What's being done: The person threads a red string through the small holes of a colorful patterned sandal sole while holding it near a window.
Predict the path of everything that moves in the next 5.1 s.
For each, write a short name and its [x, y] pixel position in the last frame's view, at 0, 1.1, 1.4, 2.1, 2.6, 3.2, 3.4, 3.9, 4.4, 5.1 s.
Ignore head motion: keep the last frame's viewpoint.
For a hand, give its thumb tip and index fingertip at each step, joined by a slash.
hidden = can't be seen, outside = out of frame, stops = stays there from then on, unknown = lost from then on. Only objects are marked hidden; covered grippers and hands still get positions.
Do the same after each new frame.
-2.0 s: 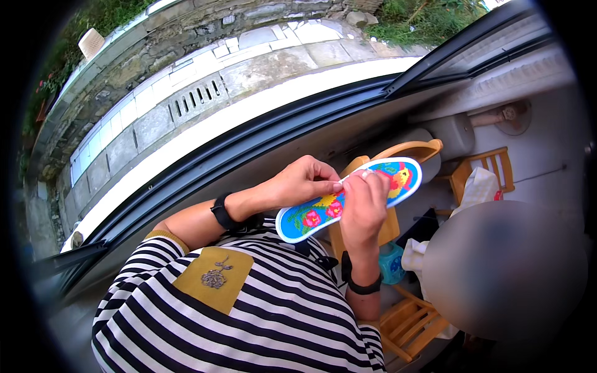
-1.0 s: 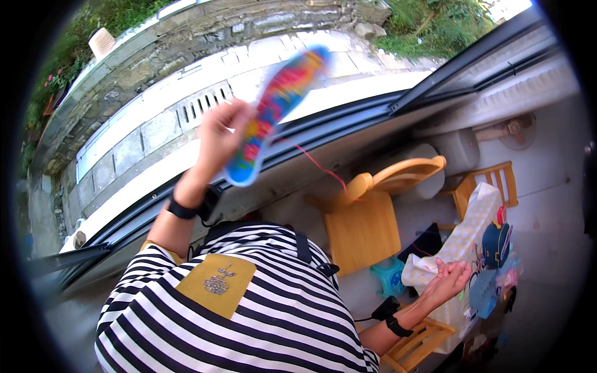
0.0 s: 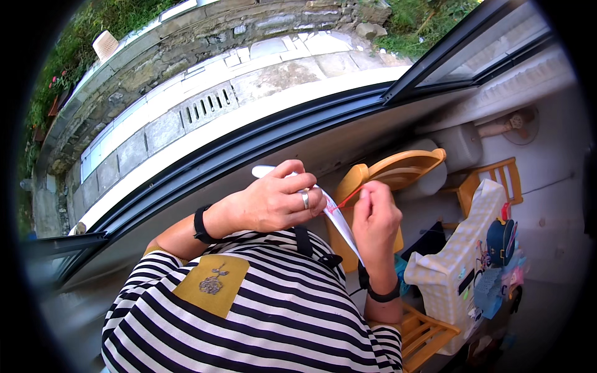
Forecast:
colorful embroidered insole: [326, 203] [121, 79] [174, 80] [257, 106] [270, 112] [287, 102] [298, 110] [305, 166] [325, 202] [287, 123]
needle with red thread: [347, 199] [304, 188] [311, 171] [253, 104] [263, 106] hidden hidden hidden [371, 159] hidden
left hand: [312, 209]/[319, 203] [112, 89]/[115, 87] [162, 90]/[169, 90] [242, 106]/[252, 115] [254, 112]/[261, 119] [266, 123]/[271, 105] [271, 140]/[282, 117] [290, 165]/[298, 148] [302, 181]/[308, 180] [290, 126]/[303, 138]
right hand: [364, 193]/[366, 187] [470, 252]/[469, 247] [471, 209]/[468, 206] [261, 117]/[260, 102] [273, 118]/[271, 105] [283, 117]/[283, 116] [301, 120]/[300, 112] [307, 161]/[303, 155] [375, 167]/[370, 168] [450, 257]/[453, 251]

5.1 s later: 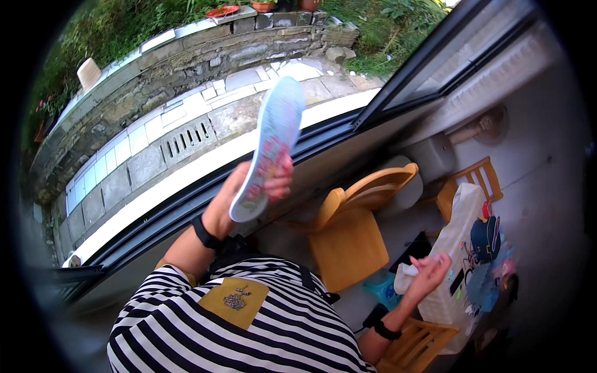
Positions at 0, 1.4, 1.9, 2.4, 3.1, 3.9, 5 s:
colorful embroidered insole: [270, 152] [365, 239] [355, 238] [354, 240] [274, 159] [354, 235] [364, 257]
needle with red thread: hidden hidden hidden [354, 229] [329, 218] [355, 227] [363, 243]
left hand: [272, 154]/[284, 165] [355, 231]/[360, 237] [351, 229]/[348, 236] [348, 233]/[348, 237] [261, 150]/[264, 151] [350, 228]/[349, 235] [347, 245]/[356, 241]
right hand: [435, 256]/[438, 250] [371, 243]/[368, 238] [398, 237]/[411, 226] [362, 233]/[363, 232] [452, 272]/[453, 270] [362, 240]/[363, 231] [379, 246]/[374, 243]

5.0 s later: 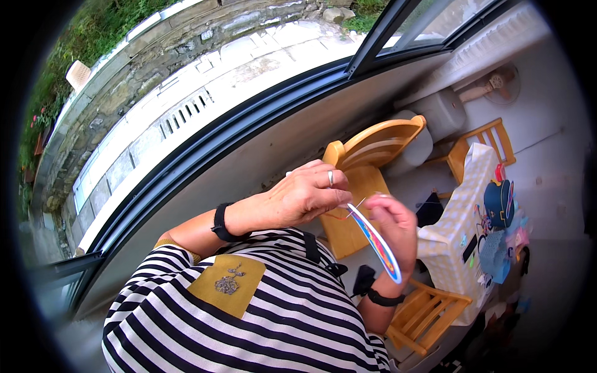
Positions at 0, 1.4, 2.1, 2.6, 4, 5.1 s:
colorful embroidered insole: [359, 219] [285, 206] [349, 266] [327, 244] [301, 187] [281, 196]
needle with red thread: [359, 203] hidden [449, 283] [494, 323] hidden [363, 245]
left hand: [338, 205]/[349, 200] [327, 264]/[339, 259] [380, 278]/[392, 270] [344, 254]/[336, 249] [336, 136]/[321, 188] [276, 187]/[281, 186]
right hand: [378, 206]/[372, 203] [501, 278]/[501, 268] [518, 300]/[515, 289] [526, 348]/[528, 344] [371, 208]/[367, 205] [436, 231]/[434, 228]

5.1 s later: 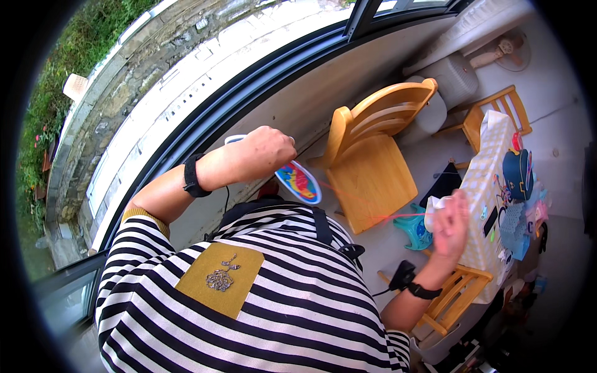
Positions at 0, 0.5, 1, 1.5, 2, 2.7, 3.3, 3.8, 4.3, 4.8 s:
colorful embroidered insole: [285, 170] [277, 84] [339, 142] [342, 139] [348, 134] [358, 135] [354, 140] [353, 142] [364, 145] [376, 194]
needle with red thread: [378, 218] [311, 141] [370, 162] [367, 163] [372, 159] [380, 179] [376, 169] [378, 183] [376, 187] hidden
left hand: [278, 160]/[283, 158] [270, 96]/[285, 100] [339, 152]/[353, 180] [340, 149]/[351, 181] [344, 147]/[357, 176] [349, 149]/[362, 178] [351, 149]/[355, 183] [350, 149]/[349, 186] [354, 161]/[356, 184] [375, 179]/[377, 191]
right hand: [457, 201]/[455, 197] [486, 238]/[487, 235] [383, 178]/[385, 167] [378, 179]/[379, 170] [383, 176]/[384, 164] [391, 179]/[393, 169] [386, 184]/[387, 173] [385, 188]/[391, 176] [386, 187]/[389, 176] [387, 201]/[397, 183]

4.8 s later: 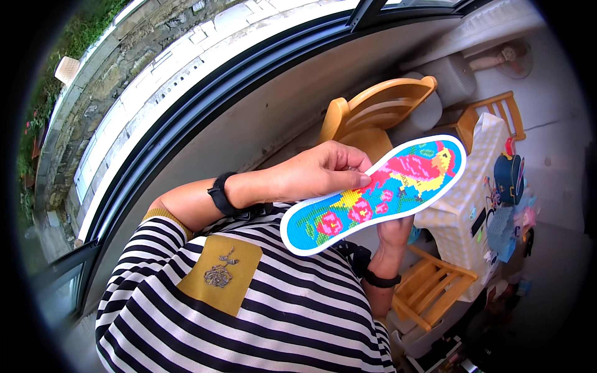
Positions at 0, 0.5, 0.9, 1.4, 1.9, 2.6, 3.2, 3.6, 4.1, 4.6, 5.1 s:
colorful embroidered insole: [373, 194] [378, 197] [373, 198] [368, 184] [361, 186] [369, 182] [328, 126] [348, 142] [303, 123] [311, 145] [168, 42]
needle with red thread: hidden hidden hidden hidden hidden hidden hidden [347, 169] [367, 153] [358, 190] [326, 133]
left hand: [374, 179]/[374, 190] [374, 184]/[378, 191] [373, 183]/[371, 194] [367, 175]/[357, 189] [347, 176]/[346, 184] [356, 167]/[354, 175] [298, 118]/[287, 129] [330, 148]/[320, 152] [285, 125]/[281, 126] [295, 143]/[289, 143] [154, 53]/[155, 53]
right hand: [381, 198]/[392, 181] [384, 199]/[391, 178] [368, 202]/[378, 183] [399, 187]/[412, 171] [354, 183]/[363, 174] [385, 183]/[381, 185] [444, 221]/[453, 204] [351, 191]/[349, 182] [447, 215]/[448, 204] [457, 241]/[446, 244] [491, 281]/[492, 278]

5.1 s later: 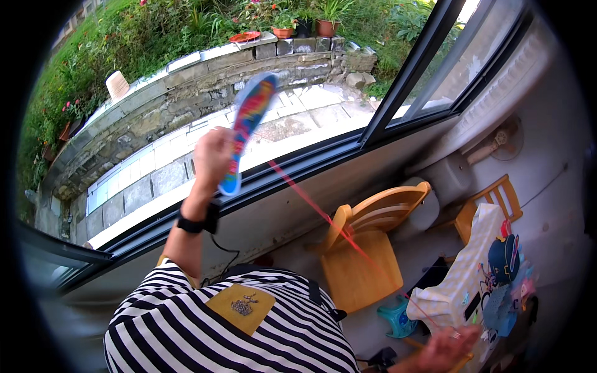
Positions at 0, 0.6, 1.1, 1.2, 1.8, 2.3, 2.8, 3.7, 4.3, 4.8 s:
colorful embroidered insole: [243, 132] [341, 218] [365, 244] [365, 247] [364, 252] [372, 254] [369, 264] [374, 279] [173, 121] [340, 207]
needle with red thread: [340, 230] [352, 237] [365, 244] [364, 246] [363, 251] [362, 252] [362, 275] [321, 242] [305, 228] [375, 237]
left hand: [232, 136]/[233, 136] [334, 215]/[333, 225] [354, 244]/[355, 253] [355, 246]/[356, 255] [354, 252]/[355, 260] [352, 264]/[360, 258] [356, 258]/[356, 267] [357, 273]/[359, 275] [183, 121]/[188, 115] [332, 214]/[341, 241]
right hand: [469, 335]/[469, 332] [430, 270]/[431, 259] [370, 260]/[372, 248] [370, 261]/[373, 250] [369, 264]/[372, 254] [365, 265]/[369, 259] [417, 272]/[417, 269] [411, 262]/[401, 257] [469, 320]/[470, 317] [385, 249]/[387, 240]

